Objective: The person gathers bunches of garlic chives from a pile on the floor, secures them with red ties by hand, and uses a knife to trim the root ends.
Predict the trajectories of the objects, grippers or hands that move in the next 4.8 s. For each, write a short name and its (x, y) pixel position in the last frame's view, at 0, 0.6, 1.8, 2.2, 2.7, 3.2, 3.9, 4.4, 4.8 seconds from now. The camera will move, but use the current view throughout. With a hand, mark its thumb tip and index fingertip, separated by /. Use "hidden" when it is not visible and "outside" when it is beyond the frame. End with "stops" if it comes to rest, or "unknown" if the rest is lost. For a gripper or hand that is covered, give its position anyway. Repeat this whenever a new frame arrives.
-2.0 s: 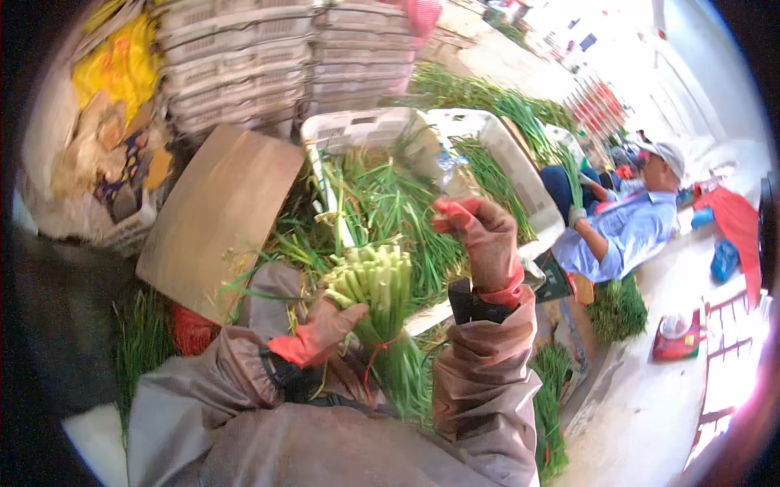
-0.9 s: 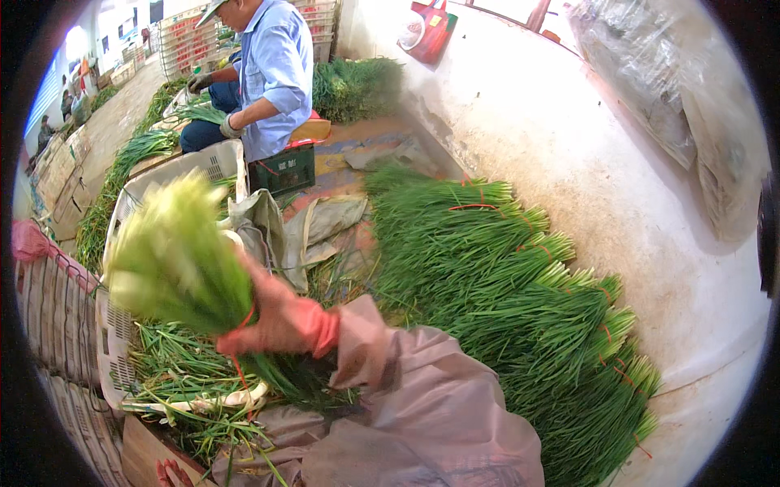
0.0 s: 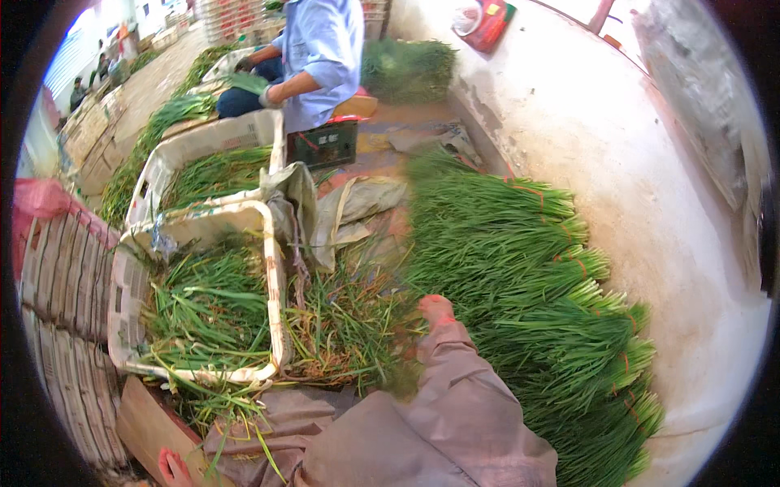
red tie: hidden hidden hidden hidden hidden outside outside (194, 466) (211, 474)
left hand: (168, 452)/(162, 445) outside outside outside outside outside outside (189, 474)/(187, 475) (226, 474)/(227, 475)
right hand: (433, 296)/(429, 295) (304, 419)/(252, 416) (244, 398)/(215, 391) (251, 393)/(250, 395) (245, 408)/(245, 407) (245, 415)/(247, 411) (238, 416)/(227, 416) (232, 365)/(220, 366) (238, 392)/(224, 393)

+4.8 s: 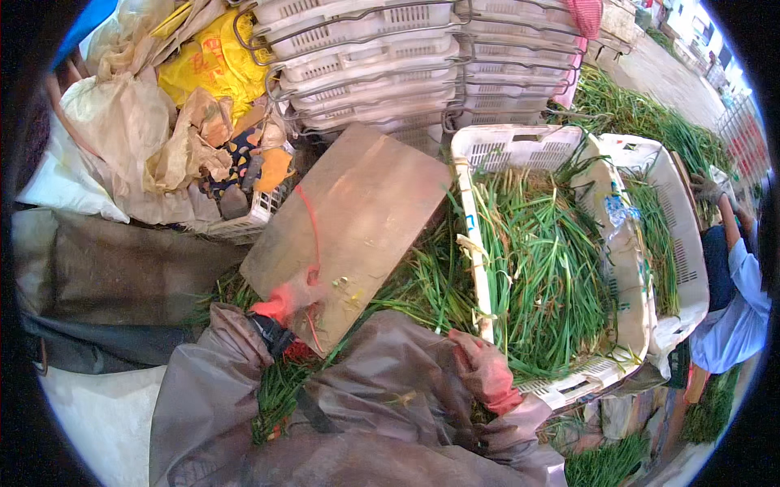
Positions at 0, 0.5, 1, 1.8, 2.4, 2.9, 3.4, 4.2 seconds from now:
red tie: (317, 258) (324, 244) stops
loose bunch of garlic chives: hidden hidden (505, 237) (487, 230) (503, 245) (537, 263) (577, 313) (672, 331)
left hand: (324, 283)/(320, 276) (343, 268)/(341, 249) (484, 216)/(480, 194) (489, 227)/(480, 201) (532, 271)/(529, 230) (534, 300)/(545, 255) (519, 351)/(548, 303) (478, 345)/(490, 322)
right hand: (459, 352)/(454, 333) (531, 348)/(532, 328) (484, 253)/(514, 234) (478, 257)/(495, 240) (496, 273)/(503, 257) (539, 282)/(558, 229) (552, 319)/(596, 285) (696, 368)/(742, 345)

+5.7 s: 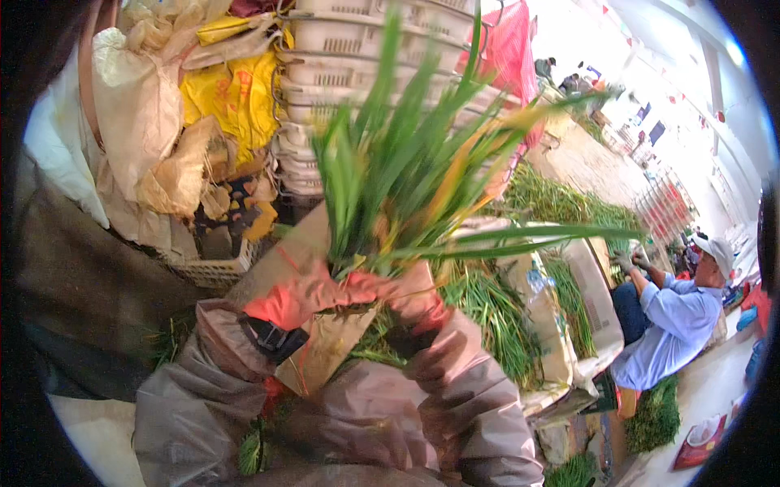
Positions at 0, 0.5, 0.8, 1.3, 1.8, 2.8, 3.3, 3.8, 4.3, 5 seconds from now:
loose bunch of garlic chives: (372, 231) (333, 258) (333, 261) (346, 336) (377, 349) (370, 341) (270, 336) (234, 311) (283, 315) (269, 275)
left hand: (384, 269)/(360, 193) (351, 281)/(340, 223) (343, 311)/(369, 255) (341, 401)/(388, 344) (402, 381)/(412, 334) (380, 373)/(368, 331) (264, 310)/(284, 275) (171, 266)/(186, 241) (257, 290)/(284, 264) (291, 265)/(304, 236)
right hand: (408, 238)/(359, 256) (360, 252)/(346, 233) (329, 313)/(358, 222) (584, 254)/(582, 208) (746, 277)/(750, 253) (388, 362)/(375, 334) (405, 392)/(422, 328) (374, 398)/(374, 380) (361, 375)/(370, 335) (326, 372)/(341, 327)

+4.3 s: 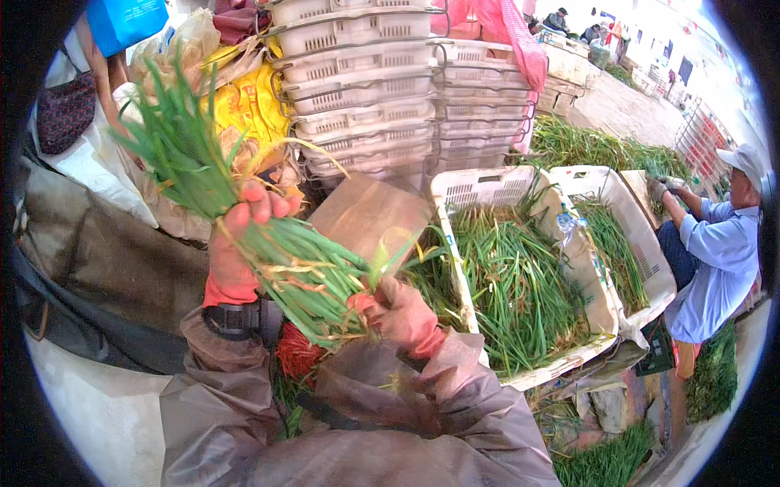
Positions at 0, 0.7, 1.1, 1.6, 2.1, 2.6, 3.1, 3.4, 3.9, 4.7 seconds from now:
loose bunch of garlic chives: (256, 225) (253, 204) (232, 234) (214, 241) (221, 243) (196, 233) (215, 231) (182, 232) (188, 230) (207, 227)
left hand: (237, 207)/(254, 189) (265, 194)/(278, 176) (194, 193)/(216, 182) (140, 208)/(157, 204) (150, 189)/(165, 181) (124, 193)/(142, 218) (160, 183)/(174, 179) (114, 201)/(126, 203) (135, 201)/(150, 181) (158, 192)/(172, 169)
right hand: (361, 310)/(372, 274) (321, 301)/(334, 260) (438, 342)/(439, 334) (375, 319)/(352, 257) (422, 344)/(419, 331) (359, 309)/(370, 252) (425, 346)/(421, 349) (460, 354)/(464, 356) (359, 308)/(356, 289) (333, 335)/(340, 295)

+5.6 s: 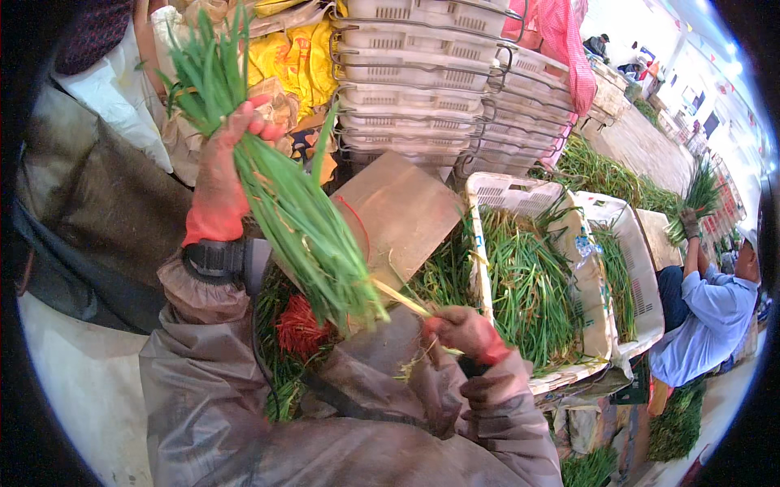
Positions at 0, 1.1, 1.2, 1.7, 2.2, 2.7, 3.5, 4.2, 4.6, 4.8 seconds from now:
loose bunch of garlic chives: (274, 189) (297, 209) (293, 213) (320, 214) (343, 206) (310, 209) (285, 222) (321, 195) (324, 174) (307, 154)
left hand: (245, 106)/(264, 99) (208, 140)/(232, 113) (202, 142)/(223, 117) (230, 149)/(261, 123) (327, 196)/(359, 172) (284, 167)/(312, 145) (214, 191)/(234, 162) (310, 148)/(338, 144) (304, 89)/(320, 92) (291, 80)/(301, 79)
right hand: (430, 326)/(424, 326) (394, 311)/(391, 313) (406, 327)/(405, 325) (446, 274)/(454, 250) (399, 281)/(409, 259) (476, 279)/(464, 273) (404, 284)/(404, 271) (409, 303)/(397, 288) (414, 330)/(403, 331) (443, 329)/(437, 325)

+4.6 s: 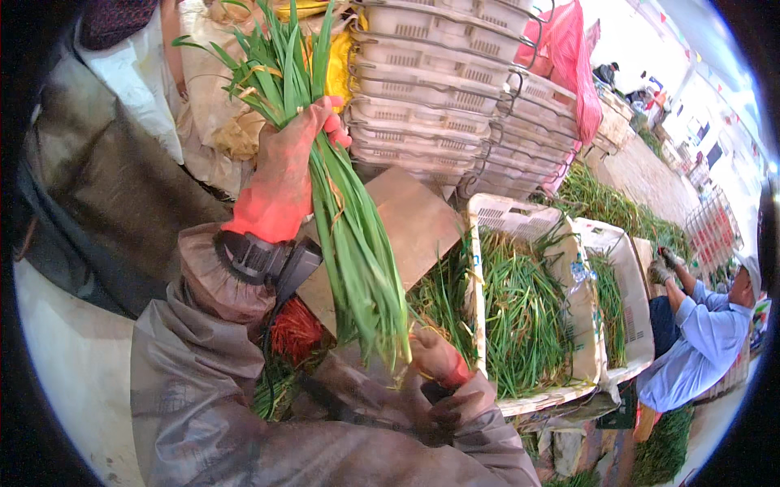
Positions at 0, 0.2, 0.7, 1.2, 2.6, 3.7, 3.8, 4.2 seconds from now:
loose bunch of garlic chives: (331, 183) (318, 162) (345, 190) (304, 200) (270, 185) (282, 179) (288, 178) (295, 188)
left hand: (321, 100)/(334, 104) (309, 90)/(318, 90) (367, 136)/(364, 129) (270, 113)/(283, 116) (219, 106)/(235, 105) (234, 85)/(247, 86) (237, 81)/(254, 79) (272, 91)/(290, 88)
right hand: (404, 341)/(393, 341) (432, 342)/(427, 338) (411, 265)/(400, 264) (458, 343)/(437, 346) (433, 376)/(439, 366) (391, 317)/(417, 289) (409, 302)/(439, 276) (402, 312)/(399, 299)

